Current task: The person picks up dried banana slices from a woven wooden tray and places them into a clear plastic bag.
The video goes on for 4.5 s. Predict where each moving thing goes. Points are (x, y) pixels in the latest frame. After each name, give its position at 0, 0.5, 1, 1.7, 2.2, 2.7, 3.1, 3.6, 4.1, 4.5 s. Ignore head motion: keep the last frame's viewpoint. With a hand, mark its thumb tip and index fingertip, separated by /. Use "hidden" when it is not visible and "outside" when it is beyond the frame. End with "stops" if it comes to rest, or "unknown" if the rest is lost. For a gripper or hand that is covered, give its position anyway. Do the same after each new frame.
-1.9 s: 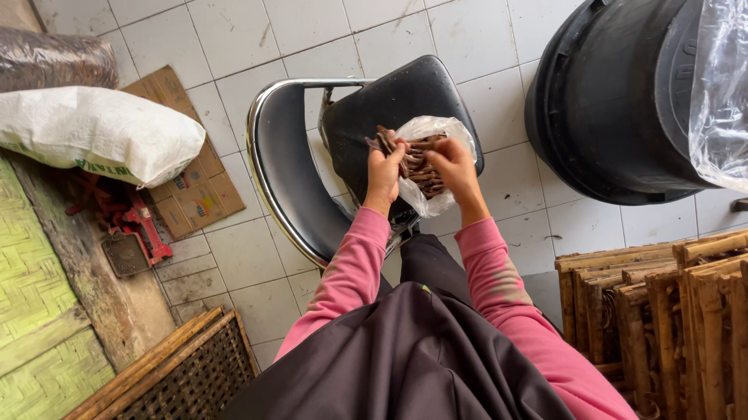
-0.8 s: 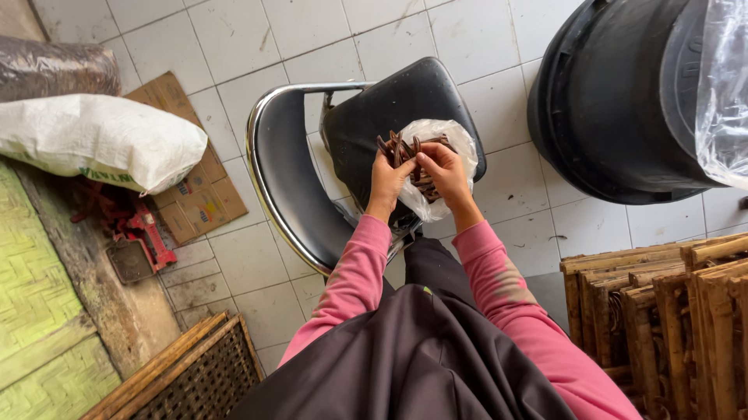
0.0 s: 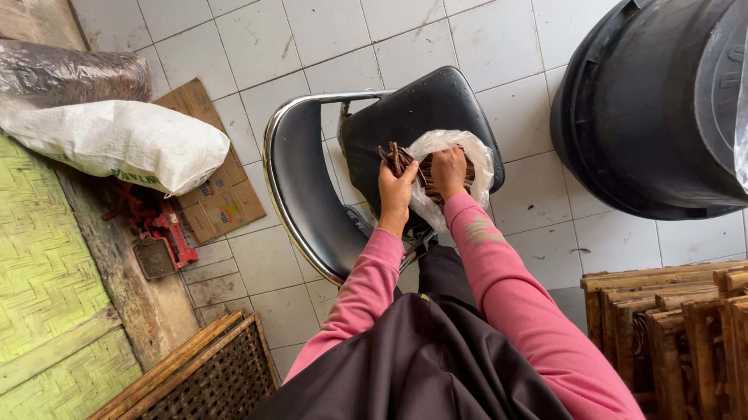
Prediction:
bunch of dried banana slices: (396, 159) (410, 155) (431, 126) (442, 124) (438, 123) (436, 123) (433, 125) (431, 145) (433, 129) (422, 126)
left hand: (416, 160)/(406, 153) (432, 154)/(415, 149) (430, 136)/(427, 127) (438, 135)/(442, 111) (434, 136)/(437, 114) (434, 137)/(435, 115) (437, 138)/(434, 116) (443, 159)/(436, 142) (441, 139)/(440, 124) (428, 127)/(426, 119)
right hand: (437, 153)/(434, 146) (450, 174)/(450, 164) (447, 151)/(446, 148) (439, 150)/(439, 146) (441, 151)/(438, 144) (441, 148)/(440, 143) (441, 154)/(436, 144) (450, 157)/(448, 147) (465, 140)/(463, 129) (481, 150)/(487, 143)

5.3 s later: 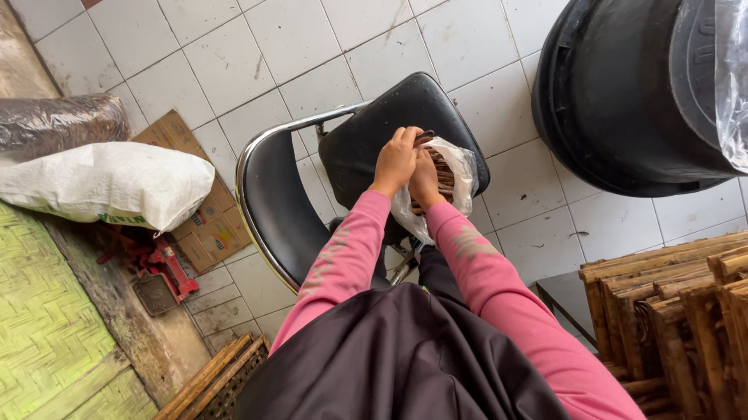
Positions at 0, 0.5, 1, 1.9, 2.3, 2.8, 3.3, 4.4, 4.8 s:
bunch of dried banana slices: (421, 139) (403, 146) (363, 169) (433, 174) (419, 165) hidden hidden hidden hidden
left hand: (421, 144)/(420, 129) (409, 154)/(407, 142) (375, 173)/(369, 164) (439, 190)/(416, 154) (399, 145)/(408, 130) (411, 151)/(420, 138) (416, 169)/(407, 146) outside outside
right hand: (408, 157)/(404, 150) (418, 182)/(423, 160) (419, 162)/(416, 157) (448, 175)/(444, 170) (413, 157)/(413, 155) (415, 175)/(416, 154) (417, 197)/(413, 175) outside outside

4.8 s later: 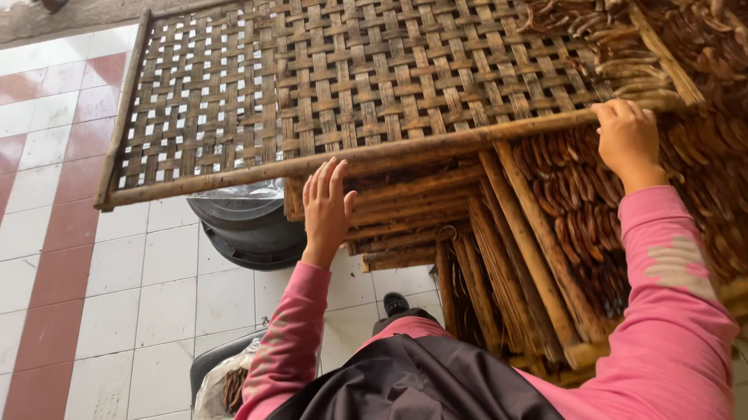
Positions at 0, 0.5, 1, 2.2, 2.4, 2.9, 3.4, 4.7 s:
woven wooden tray: (386, 72) (377, 85) (381, 68) (376, 87) stops
handful of dried banana slices: hidden hidden hidden (514, 84) (503, 83) (492, 86) (492, 86) (490, 73)
left hand: (352, 193)/(342, 165) (326, 162)/(332, 143) (325, 166)/(328, 151) (515, 59)/(519, 61) (500, 62)/(502, 58) (489, 68)/(490, 62) (488, 67)/(487, 61) (482, 65)/(479, 56)
right hand: (597, 127)/(596, 115) (601, 106)/(594, 105) (591, 115)/(591, 107) (543, 53)/(538, 50) (543, 32)/(539, 19) (519, 41)/(519, 35) (543, 42)/(537, 37) (522, 27)/(518, 18)

